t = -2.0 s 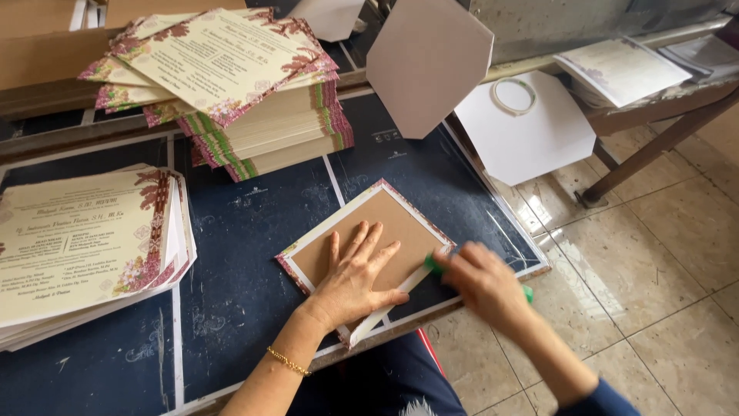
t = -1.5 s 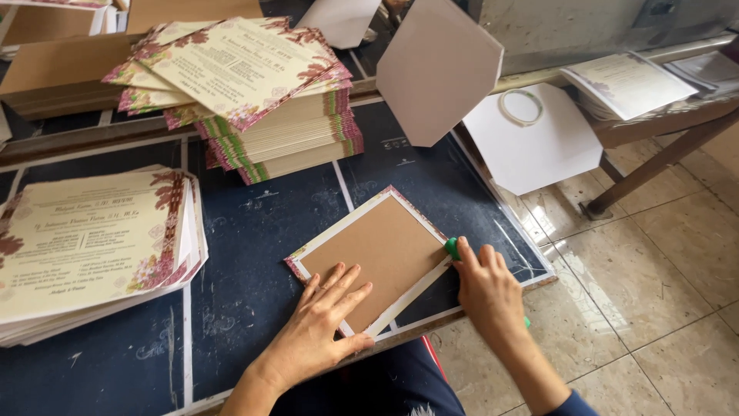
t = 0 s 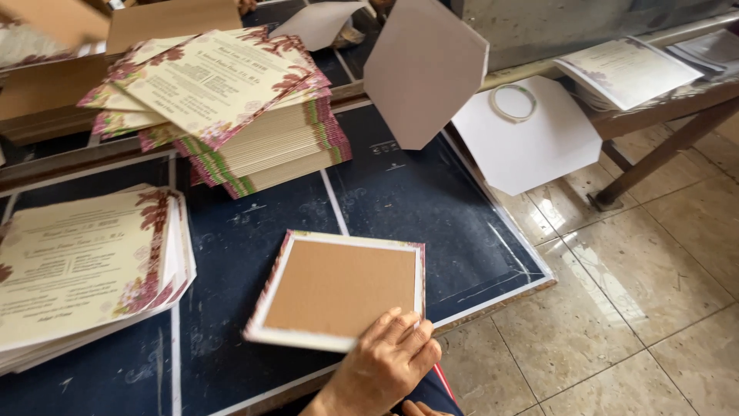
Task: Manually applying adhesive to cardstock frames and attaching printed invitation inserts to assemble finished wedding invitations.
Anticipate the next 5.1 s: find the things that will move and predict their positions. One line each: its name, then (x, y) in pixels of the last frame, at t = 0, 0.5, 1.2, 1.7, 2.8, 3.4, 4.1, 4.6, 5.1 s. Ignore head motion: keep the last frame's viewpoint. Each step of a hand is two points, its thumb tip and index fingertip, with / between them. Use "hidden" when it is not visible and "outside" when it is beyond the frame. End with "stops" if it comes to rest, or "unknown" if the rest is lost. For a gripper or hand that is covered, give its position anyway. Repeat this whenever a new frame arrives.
green plastic folding tool: outside outside (422, 253) (411, 217) (466, 249) (471, 248) (472, 259) (450, 301) (417, 341)
floral invitation card with brown backing: (341, 289) (335, 299) (339, 299) (358, 307) (179, 88) stops
floral invitation card with brown backing: (72, 263) (72, 263) (72, 263) (72, 263) (65, 274) (149, 317) (345, 310) (329, 265) (326, 265)
left hand: (427, 341)/(433, 339) (275, 357)/(263, 364) (342, 320)/(311, 258) (340, 304)/(310, 260) (167, 264)/(124, 255) outside (380, 352)/(378, 348) (394, 308)/(375, 288) (354, 348)/(348, 299)

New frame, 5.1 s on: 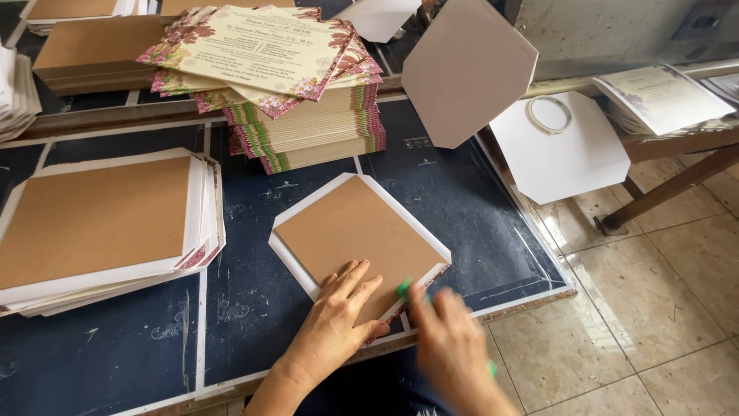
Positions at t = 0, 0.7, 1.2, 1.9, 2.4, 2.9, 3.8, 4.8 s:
green plastic folding tool: (447, 329) (425, 372) (508, 322) (501, 264) (451, 319) (408, 361) (489, 323) (494, 301)
floral invitation card with brown backing: (356, 248) (367, 260) (392, 291) (378, 259) (378, 256) (377, 257) (386, 276) (379, 252)
left hand: (382, 329)/(381, 281) (329, 244)/(326, 218) (418, 364)/(407, 339) (434, 294)/(413, 243) (385, 332)/(378, 276) (349, 281)/(368, 265) (425, 371)/(410, 327) (397, 306)/(410, 276)
right hand: (431, 325)/(415, 288) (383, 369)/(390, 330) (476, 337)/(479, 313) (466, 253)/(466, 231) (437, 313)/(420, 276) (400, 347)/(379, 305) (454, 346)/(454, 318) (471, 287)/(463, 259)

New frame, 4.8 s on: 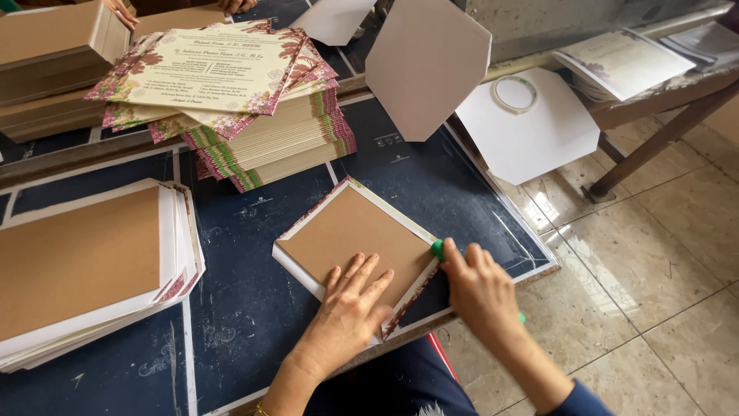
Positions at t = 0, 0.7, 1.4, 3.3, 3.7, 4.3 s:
green plastic folding tool: (478, 283) (500, 338) (504, 239) hidden hidden (451, 235)
floral invitation card with brown backing: (356, 252) (390, 285) (365, 257) (377, 211) (368, 279) (374, 286)
left hand: (383, 303)/(392, 271) (404, 349)/(373, 299) (423, 294)/(396, 242) (369, 300)/(367, 284) (330, 359)/(318, 380) (368, 280)/(345, 238)
right hand: (454, 273)/(443, 246) (473, 331)/(465, 312) (472, 250)/(477, 231) unknown

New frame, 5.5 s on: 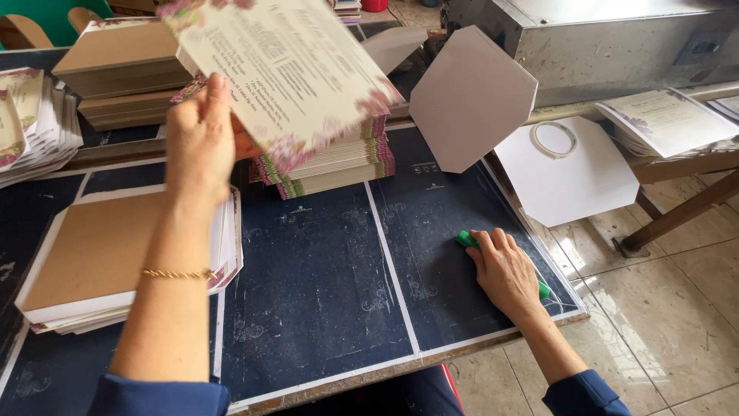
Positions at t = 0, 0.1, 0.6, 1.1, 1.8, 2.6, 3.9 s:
green plastic folding tool: (502, 265) (504, 265) (504, 263) (515, 289) (476, 334) (418, 380) (495, 314)
floral invitation card with brown backing: (283, 69) (266, 84) stops
floral invitation card with brown backing: (121, 250) (121, 250) (149, 257) (391, 291) (377, 262) (376, 262) (388, 278)
left hand: (216, 83)/(233, 116) (212, 114)/(216, 141) (239, 251)/(221, 244) (432, 343)/(428, 334) (430, 308)/(424, 284) (367, 280)/(385, 272) (440, 316)/(422, 264)
right hand: (468, 250)/(475, 236) (469, 249)/(475, 235) (470, 248)/(477, 235) (492, 271)/(486, 248) (454, 312)/(438, 286) (400, 380)/(377, 337) (461, 301)/(453, 281)

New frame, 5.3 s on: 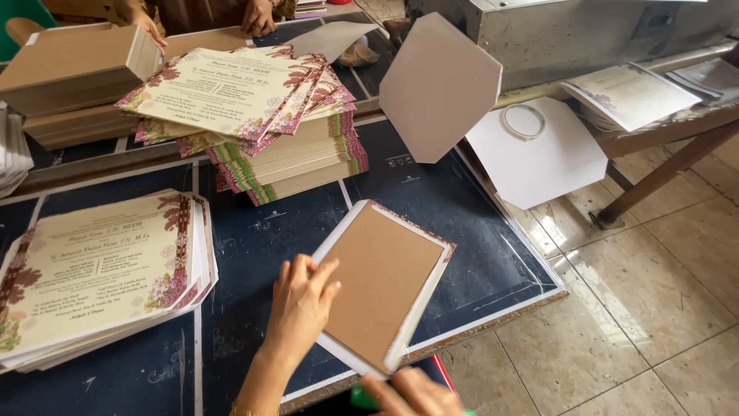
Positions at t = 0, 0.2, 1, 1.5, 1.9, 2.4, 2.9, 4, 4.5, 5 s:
green plastic folding tool: (406, 406) (481, 375) (482, 288) (456, 328) (424, 371) (515, 346) (506, 288) (431, 359) hidden hidden
floral invitation card with brown backing: (375, 287) (388, 303) (364, 263) (363, 260) (365, 261) (395, 303) (392, 301) (369, 270) (369, 266) (332, 245)
left hand: (337, 286)/(337, 262) (392, 361)/(366, 316) (430, 303)/(401, 254) (406, 326)/(392, 278) (363, 265)/(373, 256) (420, 383)/(393, 334) (423, 363)/(411, 316) (377, 341)/(371, 294) (410, 315)/(393, 289) (301, 303)/(294, 277)
right hand: (370, 396)/(374, 370) (465, 362)/(446, 346) (462, 280)/(453, 263) (430, 318)/(413, 291) (403, 365)/(380, 328) (482, 349)/(479, 322) (478, 303)/(490, 296) (410, 341)/(388, 313) (336, 387)/(324, 370) outside/(388, 396)

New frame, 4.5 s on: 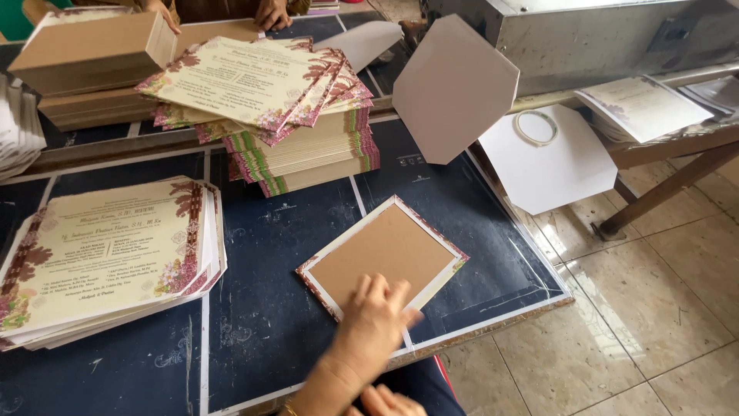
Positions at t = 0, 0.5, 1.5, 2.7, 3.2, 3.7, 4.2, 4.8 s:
green plastic folding tool: hidden hidden (446, 349) (499, 289) (364, 337) (485, 327) (519, 302) (533, 307)
floral invitation card with brown backing: (381, 263) (355, 238) (349, 308) (234, 84) stops
floral invitation card with brown backing: (104, 253) (104, 253) (104, 253) (125, 259) (243, 289) (11, 254) (84, 289) (84, 289)
floral invitation card with brown backing: hidden hidden hidden hidden hidden (358, 301) (415, 300) (411, 306)
left hand: (419, 314)/(403, 288) (320, 294)/(313, 268) (311, 286)/(313, 280) (183, 255)/(183, 265) (297, 302)/(292, 313) outside unknown
right hand: (346, 380)/(335, 363) outside/(400, 392) (415, 342)/(402, 323) (465, 271)/(470, 254) (322, 317)/(333, 322) (449, 316)/(454, 317) (502, 304)/(520, 307) (523, 306)/(521, 292)

